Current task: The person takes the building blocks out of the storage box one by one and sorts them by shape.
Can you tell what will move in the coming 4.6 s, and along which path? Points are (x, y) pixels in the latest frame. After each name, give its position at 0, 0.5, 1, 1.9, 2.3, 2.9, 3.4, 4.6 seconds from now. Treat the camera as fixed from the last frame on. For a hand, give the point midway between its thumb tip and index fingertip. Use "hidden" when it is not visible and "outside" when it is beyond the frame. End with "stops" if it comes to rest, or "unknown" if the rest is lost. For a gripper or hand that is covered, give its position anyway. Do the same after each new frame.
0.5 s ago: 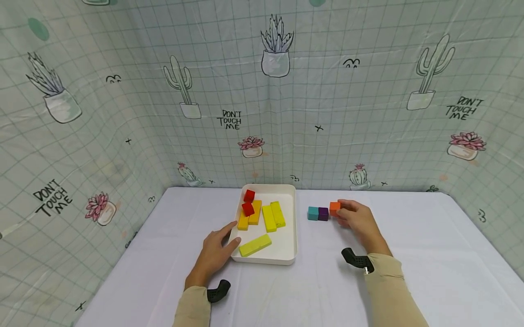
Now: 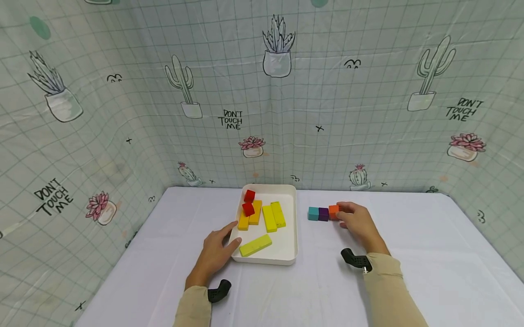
right hand: (338, 207) (338, 209) (339, 211) (341, 208) (342, 203) (331, 202) (313, 208) (287, 211)

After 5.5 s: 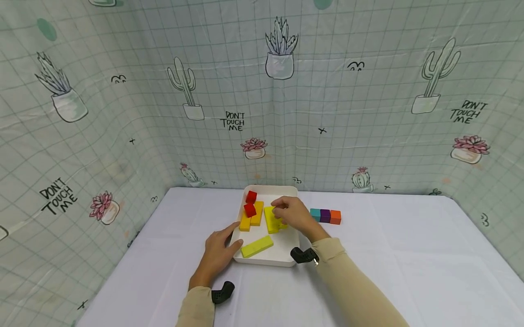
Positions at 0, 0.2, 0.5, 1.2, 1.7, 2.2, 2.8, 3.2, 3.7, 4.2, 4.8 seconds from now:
red cube: (250, 210) (250, 210) (250, 210) (250, 210) (250, 210) (249, 209) (249, 211) (252, 208) (264, 208) (271, 207) (284, 208)
right hand: (274, 207) (271, 206) (265, 206) (258, 205) (256, 206) (254, 207) (254, 209) (256, 206) (268, 207) (275, 206) (288, 206)

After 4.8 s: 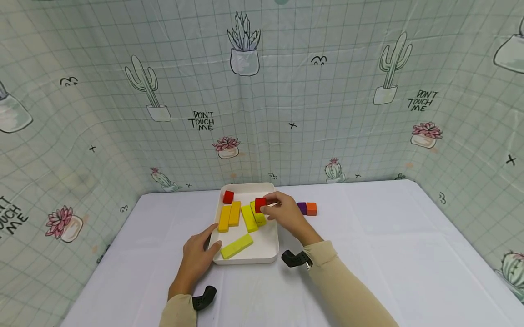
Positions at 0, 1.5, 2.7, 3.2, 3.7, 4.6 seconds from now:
red cube: (260, 205) (293, 198) (319, 196) (324, 199) (325, 203) (321, 212)
right hand: (264, 203) (297, 195) (323, 193) (327, 196) (329, 200) (326, 208)

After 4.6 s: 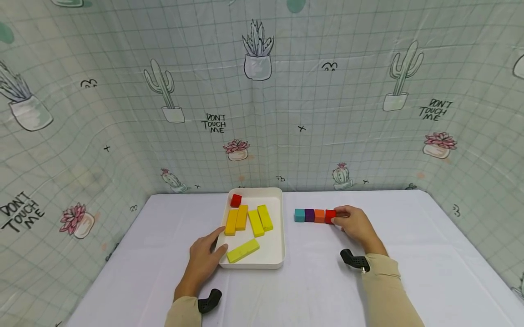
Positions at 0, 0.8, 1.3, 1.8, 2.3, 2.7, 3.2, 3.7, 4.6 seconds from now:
right hand: (334, 215) (333, 213) (335, 208) (332, 204) (324, 207) (313, 211) (297, 213) (284, 204) (254, 206)

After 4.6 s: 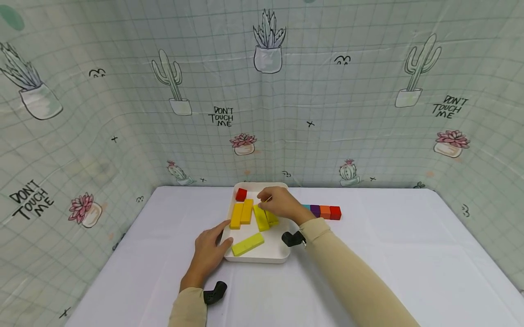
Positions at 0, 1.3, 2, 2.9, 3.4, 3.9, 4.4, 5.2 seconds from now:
red cube: (241, 194) (241, 194) (241, 194) (241, 195) (241, 195) (241, 195) (248, 190) (262, 197)
right hand: (260, 202) (251, 191) (249, 193) (245, 194) (245, 194) (246, 195) (252, 189) (265, 194)

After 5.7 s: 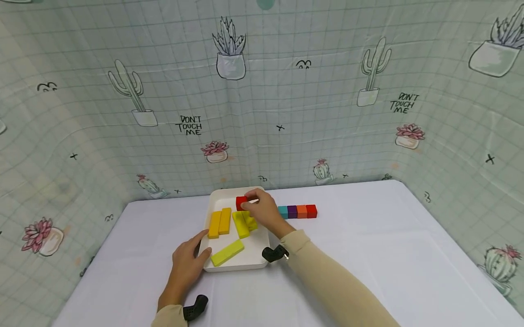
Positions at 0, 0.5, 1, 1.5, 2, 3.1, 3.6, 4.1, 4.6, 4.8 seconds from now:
red cube: (242, 203) (254, 207) (268, 209) (280, 206) (296, 203) (321, 202) (324, 203) (323, 209) stops
right hand: (246, 199) (257, 202) (273, 205) (284, 203) (300, 198) (324, 197) (327, 199) (327, 203) stops

